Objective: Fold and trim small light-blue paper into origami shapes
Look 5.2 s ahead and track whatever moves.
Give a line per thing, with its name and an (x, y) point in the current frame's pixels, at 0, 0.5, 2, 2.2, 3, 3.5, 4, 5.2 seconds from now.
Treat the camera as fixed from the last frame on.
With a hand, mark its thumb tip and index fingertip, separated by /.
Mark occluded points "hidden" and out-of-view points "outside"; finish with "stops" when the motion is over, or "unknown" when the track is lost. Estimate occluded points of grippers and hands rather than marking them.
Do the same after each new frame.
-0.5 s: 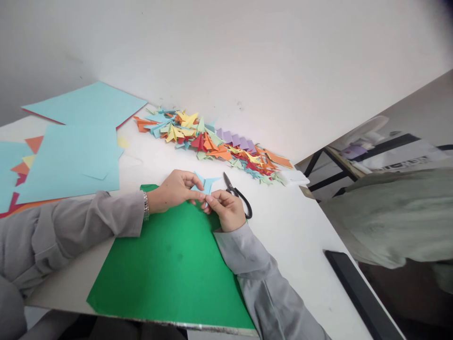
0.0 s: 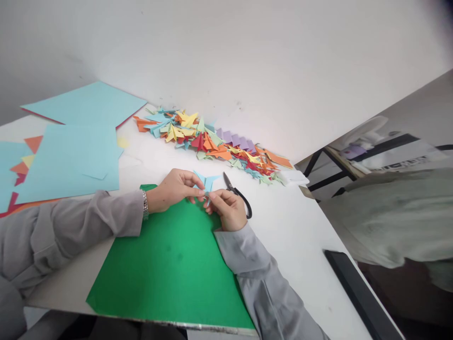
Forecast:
left hand: (207, 194)/(204, 191) (208, 199)/(204, 195) (204, 186)/(205, 181) (204, 183)/(204, 168) (202, 189)/(208, 171) (202, 198)/(209, 186) (199, 195)/(208, 184) (207, 194)/(203, 191)
right hand: (207, 194)/(207, 200) (205, 197)/(209, 208) (221, 185)/(211, 195) (209, 194)/(213, 193) (205, 199)/(209, 190) (207, 196)/(213, 189) (205, 196)/(211, 191) (207, 194)/(211, 193)

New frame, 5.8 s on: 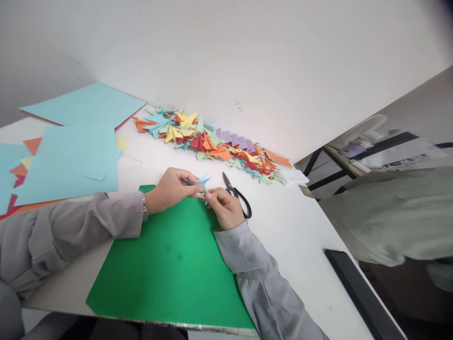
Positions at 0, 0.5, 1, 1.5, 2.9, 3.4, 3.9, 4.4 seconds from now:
small light-blue origami piece: (202, 184) (205, 189) (204, 189) (202, 188) (203, 188) (203, 190) (205, 191) (207, 192)

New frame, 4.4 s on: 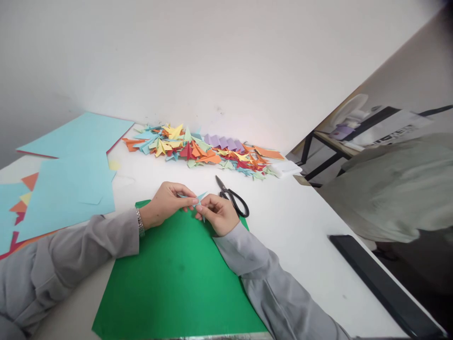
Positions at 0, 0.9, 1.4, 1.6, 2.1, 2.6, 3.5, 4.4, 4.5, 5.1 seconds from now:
small light-blue origami piece: (199, 200) (199, 209) (197, 213) (196, 213) (202, 208) (200, 201) (201, 201) (206, 199) stops
left hand: (199, 202)/(196, 200) (200, 205)/(200, 211) (201, 208)/(199, 214) (201, 207)/(198, 215) (201, 207)/(200, 205) (201, 202)/(197, 202) (199, 205)/(197, 203) (194, 185)/(200, 195) (199, 195)/(201, 198) (201, 206)/(199, 214)
right hand: (195, 207)/(199, 209) (199, 202)/(201, 202) (200, 201)/(202, 207) (202, 199)/(203, 208) (205, 196)/(206, 203) (198, 203)/(204, 208) (199, 205)/(199, 206) (202, 202)/(206, 206) (201, 203)/(205, 206) (200, 207)/(204, 208)

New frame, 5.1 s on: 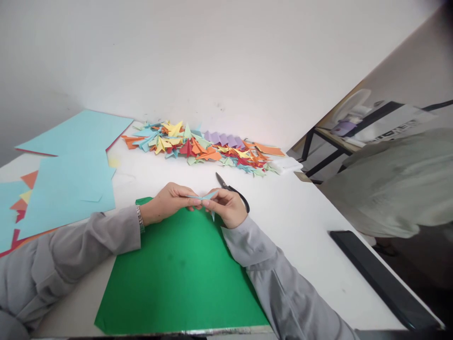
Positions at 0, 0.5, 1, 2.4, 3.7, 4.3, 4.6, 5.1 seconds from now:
small light-blue origami piece: (207, 198) (207, 197) (206, 196) (194, 191) (197, 201) (191, 205) (189, 206) (200, 193)
left hand: (202, 202)/(200, 210) (198, 194)/(200, 200) (198, 191)/(200, 196) (199, 193)/(195, 192) (201, 198)/(199, 202) (202, 197)/(200, 200) (202, 194)/(194, 204) (203, 199)/(199, 197)
right hand: (201, 203)/(205, 204) (203, 201)/(207, 201) (201, 202)/(208, 203) (198, 200)/(203, 211) (194, 208)/(197, 212) (191, 208)/(197, 214) (190, 210)/(196, 216) (199, 199)/(202, 205)

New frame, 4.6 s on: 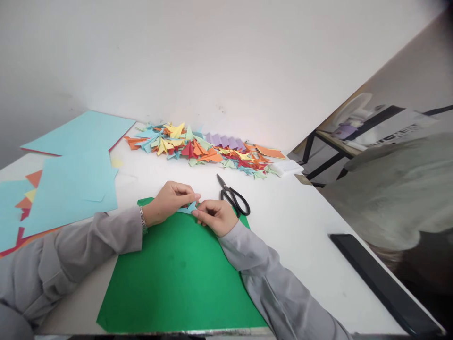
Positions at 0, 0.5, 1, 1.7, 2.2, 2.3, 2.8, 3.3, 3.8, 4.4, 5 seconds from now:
small light-blue origami piece: (190, 208) (201, 196) (201, 195) (202, 193) (204, 192) (204, 192) (204, 192) (198, 190) (190, 179) (195, 187) (194, 186)
left hand: (202, 196)/(194, 206) (203, 202)/(199, 199) (203, 200)/(198, 200) (200, 190)/(198, 201) (200, 194)/(197, 200) (199, 192)/(198, 199) (200, 196)/(203, 191) (196, 193)/(197, 186) (192, 187)/(188, 178) (197, 192)/(193, 191) (197, 192)/(194, 190)
right hand: (191, 212)/(197, 218) (199, 202)/(202, 207) (201, 199)/(202, 206) (204, 195)/(204, 200) (205, 194)/(205, 199) (205, 194)/(206, 199) (204, 195)/(205, 199) (201, 197)/(205, 192) (190, 185)/(197, 182) (194, 192)/(198, 189) (194, 191)/(198, 191)

